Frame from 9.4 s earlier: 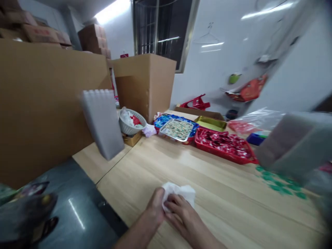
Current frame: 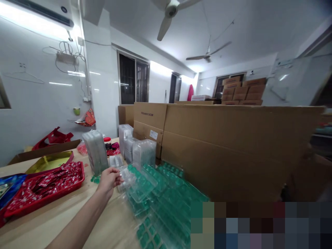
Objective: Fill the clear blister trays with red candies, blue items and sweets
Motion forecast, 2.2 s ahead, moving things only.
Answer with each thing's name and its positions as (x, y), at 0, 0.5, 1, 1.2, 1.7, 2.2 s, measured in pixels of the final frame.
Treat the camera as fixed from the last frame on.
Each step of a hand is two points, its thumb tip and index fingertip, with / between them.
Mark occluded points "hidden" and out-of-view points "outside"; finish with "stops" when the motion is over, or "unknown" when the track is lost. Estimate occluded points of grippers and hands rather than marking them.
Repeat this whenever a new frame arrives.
clear blister tray with green pieces: (138, 182) (149, 179) stops
left hand: (120, 175)/(118, 172) (132, 164)/(132, 166) (68, 222)/(71, 223) outside unknown

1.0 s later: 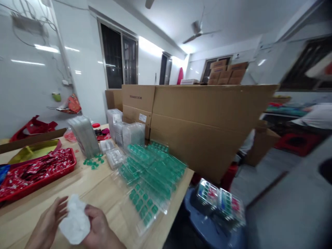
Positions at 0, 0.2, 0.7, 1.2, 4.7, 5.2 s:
white tissue: (75, 220) (58, 237) outside outside (98, 162) (98, 162)
short stack of clear blister trays: (115, 158) (115, 158) (115, 158) (115, 158) (110, 151) (70, 200)
left hand: (67, 195)/(71, 195) (57, 231)/(62, 227) unknown
right hand: (71, 213)/(67, 208) (56, 239)/(49, 233) outside outside (106, 159)/(115, 148) unknown

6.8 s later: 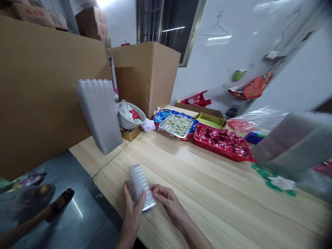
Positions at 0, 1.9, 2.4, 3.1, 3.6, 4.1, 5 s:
short stack of clear blister trays: (142, 187) hidden hidden (137, 186) (134, 189) stops

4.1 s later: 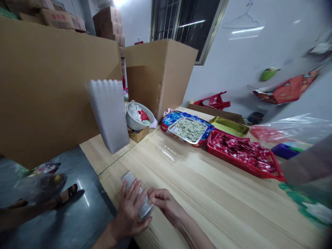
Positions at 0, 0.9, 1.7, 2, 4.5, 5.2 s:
short stack of clear blister trays: (137, 194) (135, 193) (135, 194) (136, 194) (126, 196) (128, 199)
empty clear blister tray: (169, 151) (169, 151) (169, 151) (169, 151) (161, 137) (161, 140)
empty clear blister tray: hidden (149, 181) (149, 170) (149, 170) (149, 170) (153, 150)
left hand: (146, 213)/(147, 192) (145, 209)/(146, 190) (145, 208)/(146, 190) (145, 209)/(147, 190) (135, 206)/(137, 200) (135, 207)/(137, 197)
right hand: (152, 199)/(152, 205) (163, 177)/(166, 183) (151, 201)/(152, 204) (151, 203)/(153, 205) (161, 151)/(161, 148) (151, 170)/(146, 163)

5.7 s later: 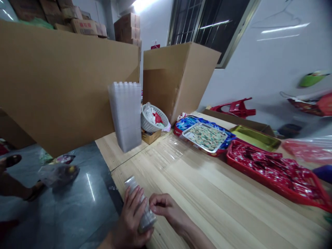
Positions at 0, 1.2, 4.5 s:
short stack of clear blister trays: (140, 203) (150, 210) (163, 206)
left hand: (148, 222)/(149, 200) (162, 233)/(161, 208) (172, 214)/(177, 213)
right hand: (151, 210)/(152, 212) (165, 221)/(167, 227) (188, 189)/(187, 187)

